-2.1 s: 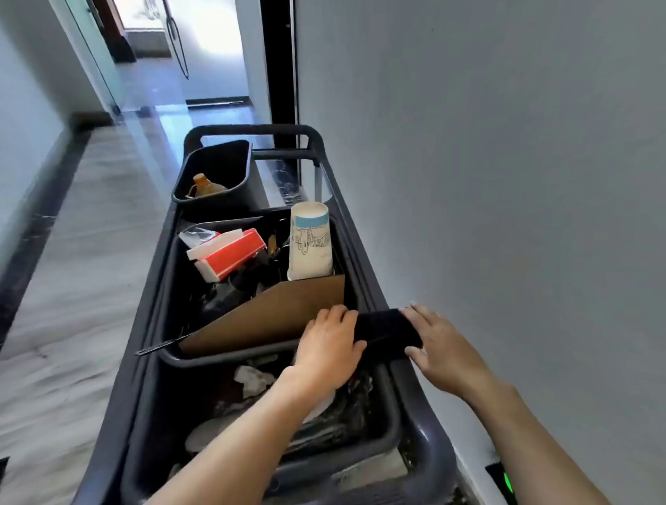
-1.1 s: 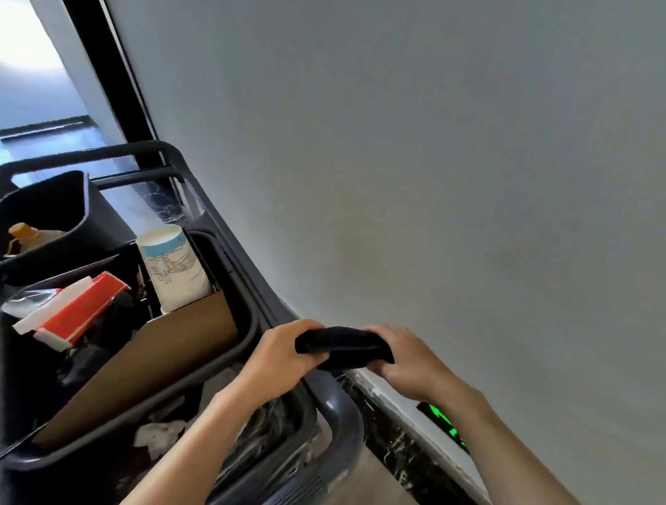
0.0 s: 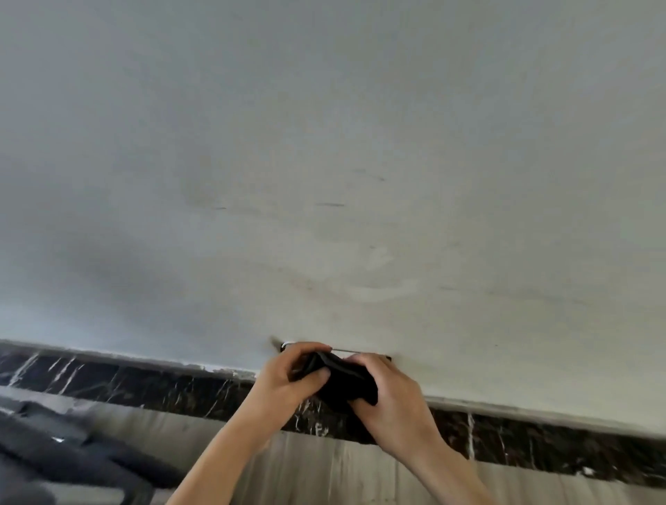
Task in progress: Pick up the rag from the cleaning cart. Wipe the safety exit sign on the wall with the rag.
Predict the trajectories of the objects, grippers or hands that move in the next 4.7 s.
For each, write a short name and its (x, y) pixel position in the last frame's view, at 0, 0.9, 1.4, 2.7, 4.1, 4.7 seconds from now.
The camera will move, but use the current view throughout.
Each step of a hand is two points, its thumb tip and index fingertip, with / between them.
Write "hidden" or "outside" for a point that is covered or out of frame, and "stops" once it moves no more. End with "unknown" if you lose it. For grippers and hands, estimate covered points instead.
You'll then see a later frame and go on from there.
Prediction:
black cloth rag: (341, 380) (339, 370) (302, 345) (308, 350) (351, 357) (401, 398)
left hand: (324, 373)/(330, 352) (307, 312)/(310, 297) (309, 306)/(314, 295) stops
right hand: (353, 395)/(340, 359) (344, 377)/(343, 359) (315, 355)/(306, 340) (322, 374)/(312, 351) (369, 374)/(359, 355) (391, 395)/(404, 390)

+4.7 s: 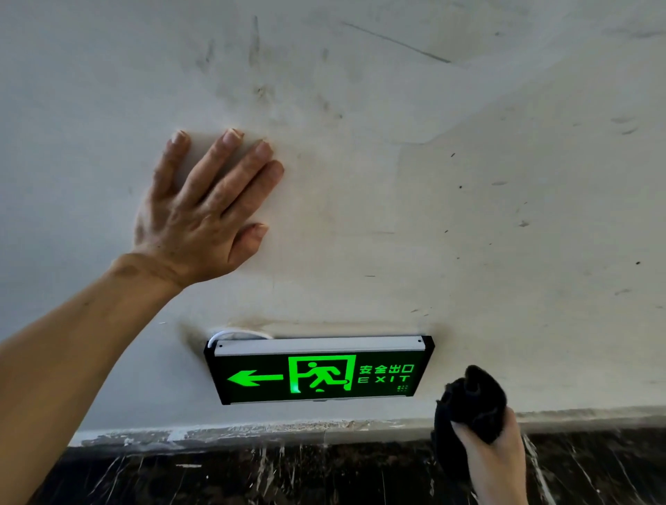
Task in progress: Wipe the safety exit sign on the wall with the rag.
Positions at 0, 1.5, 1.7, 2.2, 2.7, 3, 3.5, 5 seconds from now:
black cloth rag: (468, 414) (429, 384) (423, 391) (424, 452) (393, 424) (378, 416) (326, 422) hidden
right hand: (445, 414)/(468, 397) (417, 371)/(426, 360) (412, 380)/(423, 365) (413, 424)/(416, 432) (414, 401)/(393, 402) (394, 404)/(382, 395) (330, 411)/(323, 406) unknown

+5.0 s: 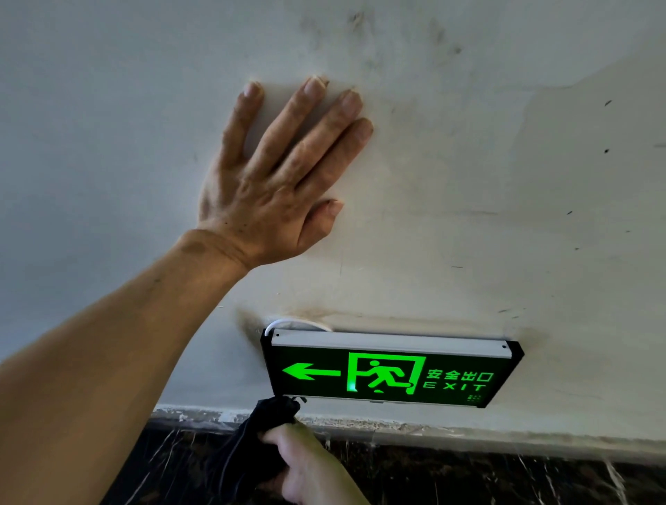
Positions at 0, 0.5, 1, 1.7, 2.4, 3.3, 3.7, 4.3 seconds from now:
black cloth rag: hidden hidden (532, 407) (429, 383) (286, 372) (305, 394) (370, 402) (451, 418)

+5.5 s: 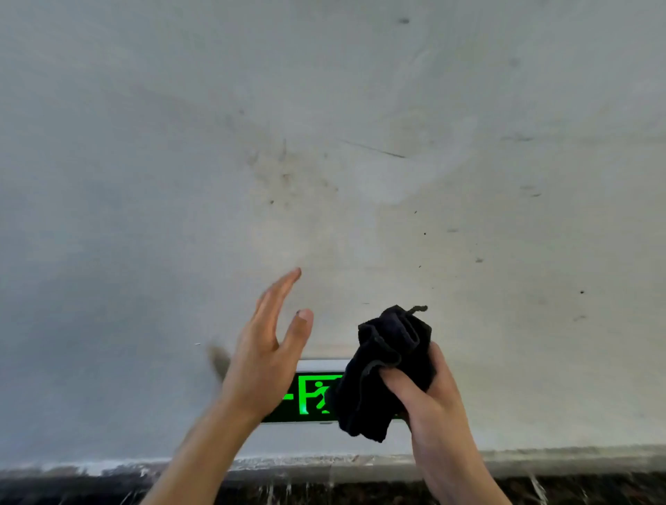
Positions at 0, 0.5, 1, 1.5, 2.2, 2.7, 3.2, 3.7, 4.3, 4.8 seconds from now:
black cloth rag: (380, 370) (318, 408) (255, 405) (178, 387) (219, 374) (225, 405) (233, 424) (308, 485) (322, 473) (310, 479)
left hand: (308, 306)/(309, 278) (308, 408)/(316, 379) (250, 403)/(251, 377) (184, 383)/(161, 362) (227, 391)/(222, 369) (230, 419)/(236, 404) (232, 438)/(240, 424) (302, 500)/(312, 472) (312, 463)/(328, 420) (320, 456)/(338, 431)
right hand: (374, 366)/(379, 338) (315, 378)/(315, 360) (320, 258)/(321, 220) (313, 253)/(321, 210) (314, 252)/(320, 208) (314, 251)/(322, 207) (314, 252)/(320, 209) (312, 252)/(319, 209) (332, 319)/(330, 278) (366, 384)/(334, 399)

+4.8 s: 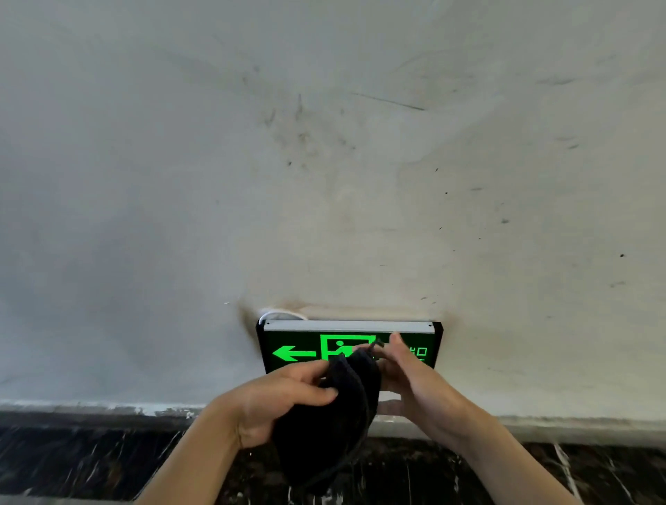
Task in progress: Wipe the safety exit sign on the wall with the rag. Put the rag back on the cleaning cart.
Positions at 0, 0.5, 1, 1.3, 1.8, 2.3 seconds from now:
black cloth rag: (328, 420) (343, 397) (354, 330) (274, 59) hidden hidden
left hand: (337, 401)/(355, 381) (317, 362)/(327, 364) (298, 323)/(311, 313) (142, 38)/(171, 34) unknown
right hand: (382, 339)/(351, 353) (372, 387)/(375, 375) (398, 308)/(404, 284) (370, 47)/(378, 19) unknown

